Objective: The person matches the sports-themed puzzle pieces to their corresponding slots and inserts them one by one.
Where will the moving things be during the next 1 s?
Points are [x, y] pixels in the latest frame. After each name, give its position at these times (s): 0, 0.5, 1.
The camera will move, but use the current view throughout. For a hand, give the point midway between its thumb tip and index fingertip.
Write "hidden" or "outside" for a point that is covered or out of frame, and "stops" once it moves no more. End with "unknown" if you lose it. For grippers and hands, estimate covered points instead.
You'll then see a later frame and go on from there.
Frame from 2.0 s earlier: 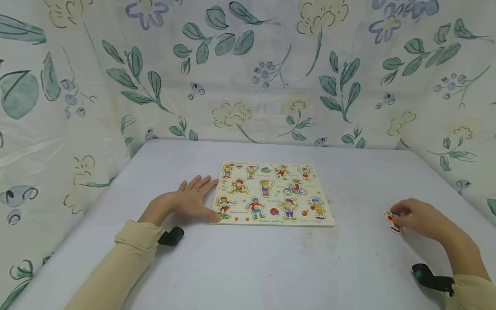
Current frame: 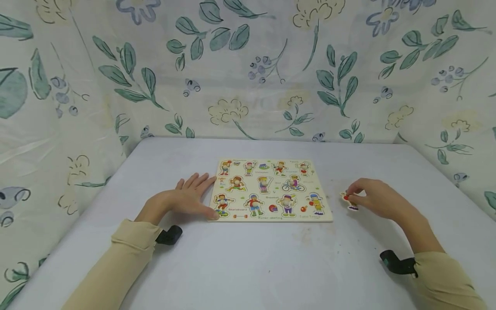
child-shaped puzzle piece with red knob: [349, 201] [321, 199] [316, 205]
right hand: [332, 198] [306, 196] [299, 201]

